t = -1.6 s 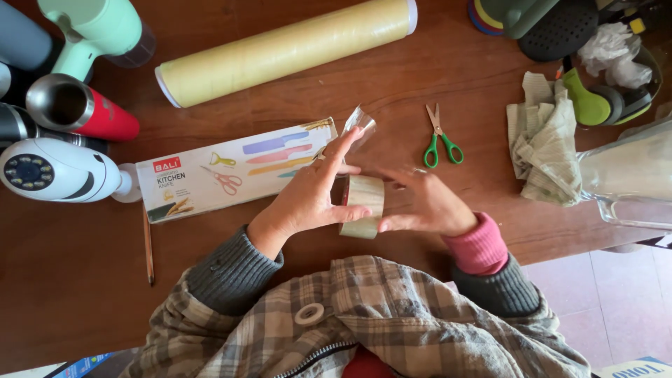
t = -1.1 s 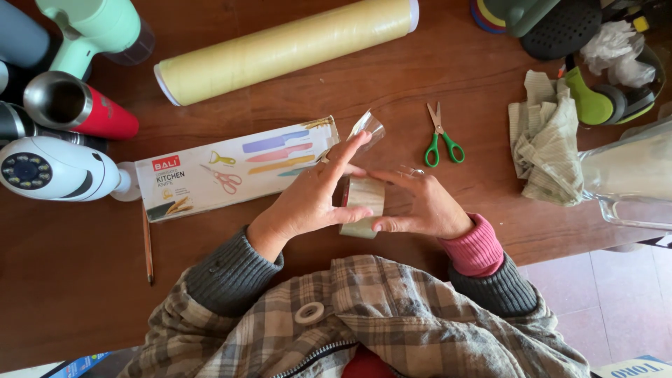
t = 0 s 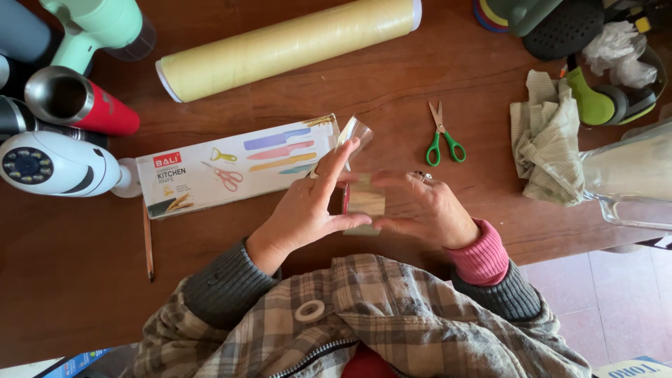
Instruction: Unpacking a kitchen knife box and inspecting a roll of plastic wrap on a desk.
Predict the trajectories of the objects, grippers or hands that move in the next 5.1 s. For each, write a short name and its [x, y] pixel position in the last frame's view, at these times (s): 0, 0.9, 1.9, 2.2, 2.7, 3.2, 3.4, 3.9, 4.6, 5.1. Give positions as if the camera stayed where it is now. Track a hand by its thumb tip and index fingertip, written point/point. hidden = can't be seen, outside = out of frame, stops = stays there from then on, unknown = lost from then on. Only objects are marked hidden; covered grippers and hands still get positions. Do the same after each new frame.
roll of clear packing tape: [362, 204] [351, 187] [343, 179] [341, 179] [339, 178] [335, 173] [333, 172] [333, 174] [336, 170] [319, 159]
strip of clear tape: [355, 135] [338, 130] [352, 144] [340, 128] [332, 123] [316, 119] [315, 118] [319, 126] [316, 125] [277, 121]
left hand: [372, 221]/[351, 139] [357, 219]/[340, 143] [356, 209]/[357, 164] [359, 216]/[343, 144] [364, 208]/[333, 139] [358, 204]/[319, 130] [358, 203]/[317, 130] [360, 201]/[327, 138] [369, 194]/[326, 141] [353, 189]/[290, 140]
right hand: [375, 229]/[375, 182] [360, 218]/[365, 166] [355, 219]/[356, 204] [352, 215]/[358, 181] [353, 214]/[352, 169] [353, 207]/[352, 170] [346, 209]/[365, 165] [362, 191]/[378, 153] [355, 204]/[354, 205] [343, 219]/[340, 209]

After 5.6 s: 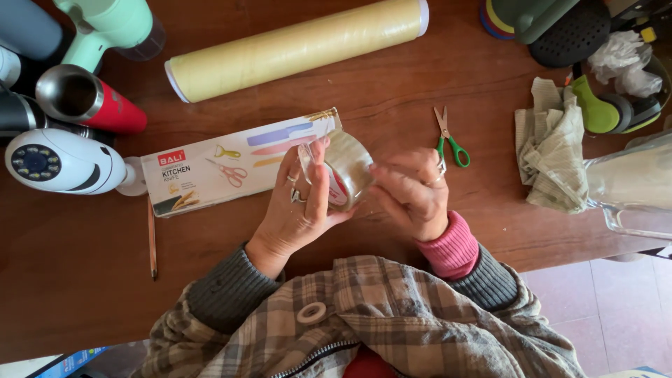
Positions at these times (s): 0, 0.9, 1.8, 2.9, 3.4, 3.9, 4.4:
roll of clear packing tape: [342, 171] [341, 179] [351, 181] [506, 134] stops
white kitchen knife box: [244, 163] [244, 163] [244, 163] [252, 149] [405, 132] [379, 187] [368, 169]
strip of clear tape: [312, 153] [313, 140] [295, 112] [270, 84] [281, 44] [246, 99] [388, 251]
left hand: [361, 194]/[327, 164] [362, 195]/[324, 152] [372, 211]/[301, 129] [305, 167]/[294, 88] [412, 184]/[285, 70] [396, 261]/[239, 169] [370, 252]/[310, 246]
right hand: [368, 189]/[369, 166] [365, 202]/[362, 184] [362, 208]/[364, 198] [362, 175]/[375, 119] [387, 188]/[451, 92] [397, 222]/[427, 142] [352, 215]/[404, 148]

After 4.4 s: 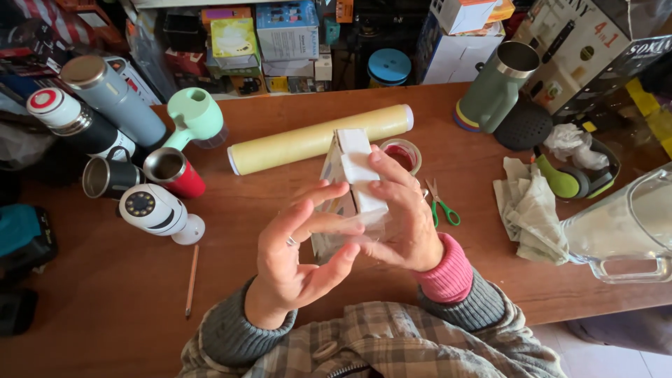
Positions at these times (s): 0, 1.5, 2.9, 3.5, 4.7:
white kitchen knife box: [349, 192] [344, 195] [345, 195] [347, 198] [352, 205]
strip of clear tape: [359, 228] [365, 248] [367, 245] stops
left hand: [354, 246]/[313, 203] [366, 239]/[344, 231] [360, 245]/[322, 231] [360, 242]/[329, 237] [375, 248]/[342, 216]
right hand: [347, 242]/[372, 186] [353, 248]/[369, 244] [378, 247]/[395, 226] [370, 243]/[395, 224] [383, 250]/[385, 227]

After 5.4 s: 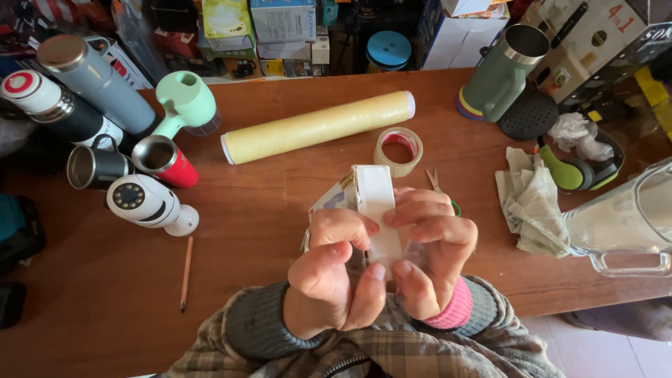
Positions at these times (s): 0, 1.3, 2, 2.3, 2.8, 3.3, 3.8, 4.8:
white kitchen knife box: [365, 213] [367, 198] [357, 194] [357, 193] [362, 190] [377, 215] [395, 227] [405, 232]
strip of clear tape: [384, 246] [380, 222] [363, 226] [348, 222] [338, 199] [351, 217] [375, 226] [372, 231]
left hand: [375, 263]/[342, 252] [358, 217]/[348, 142] [370, 241]/[329, 219] [362, 243]/[322, 219] [345, 214]/[308, 187] [357, 247]/[332, 218] [377, 265]/[360, 225] [378, 264]/[377, 240]
right hand: [399, 267]/[421, 235] [360, 257]/[413, 200] [355, 270]/[405, 199] [351, 280]/[401, 217] [349, 278]/[386, 208] [373, 262]/[392, 232] [384, 237]/[384, 248] [368, 254]/[381, 254]

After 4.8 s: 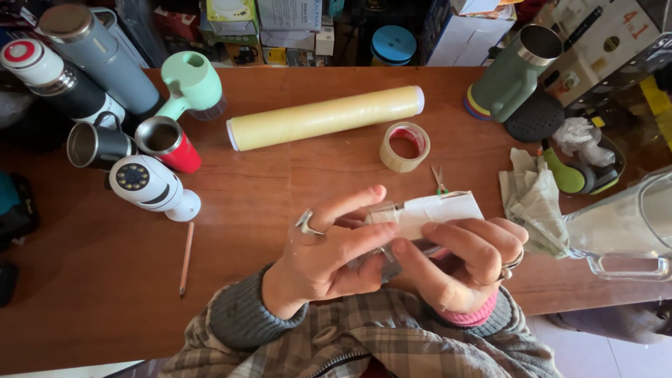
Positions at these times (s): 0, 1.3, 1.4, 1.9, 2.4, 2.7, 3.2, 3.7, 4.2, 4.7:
white kitchen knife box: [418, 226] [415, 233] [415, 234] [419, 235] [420, 234] [415, 232] [405, 213] [395, 172] [383, 225] [356, 228]
strip of clear tape: [384, 223] [386, 234] [386, 235] [389, 239] [389, 233] [387, 226] hidden hidden hidden hidden
left hand: [389, 256]/[391, 232] [386, 258]/[393, 227] [385, 260]/[394, 228] [377, 275]/[397, 232] [388, 263]/[383, 198] [386, 268]/[352, 167] [390, 251]/[385, 204] [394, 229]/[383, 174] [380, 243]/[339, 169] [377, 225]/[347, 189]
right hand: [379, 247]/[394, 246] [373, 256]/[385, 260] [380, 259]/[385, 261] [394, 275]/[392, 263] [389, 288]/[394, 259] [388, 285]/[387, 254] [381, 259]/[430, 238] [379, 234]/[464, 177] [426, 237]/[465, 191] [392, 221]/[406, 182]

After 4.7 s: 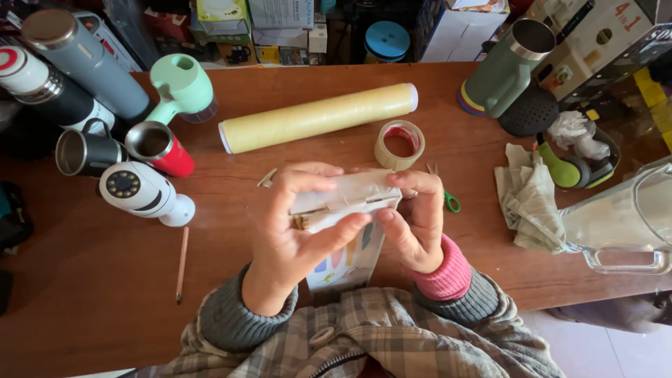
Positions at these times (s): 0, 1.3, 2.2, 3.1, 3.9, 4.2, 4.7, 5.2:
white kitchen knife box: [346, 223] [346, 225] [357, 258] [357, 251] [376, 250] [373, 246] [357, 243] [359, 240]
left hand: [366, 219]/[336, 183] [370, 217]/[334, 197] [375, 246]/[375, 216] [368, 274]/[374, 225] [354, 263]/[358, 248] [353, 260]/[344, 251] [331, 263]/[321, 252] [337, 254]/[323, 248]
right hand: [383, 215]/[396, 175] [384, 208]/[393, 218] [386, 257]/[395, 253] [379, 260]/[387, 249] [401, 257]/[406, 243] [390, 254]/[403, 249] [392, 237]/[386, 245] [388, 253]/[388, 243]

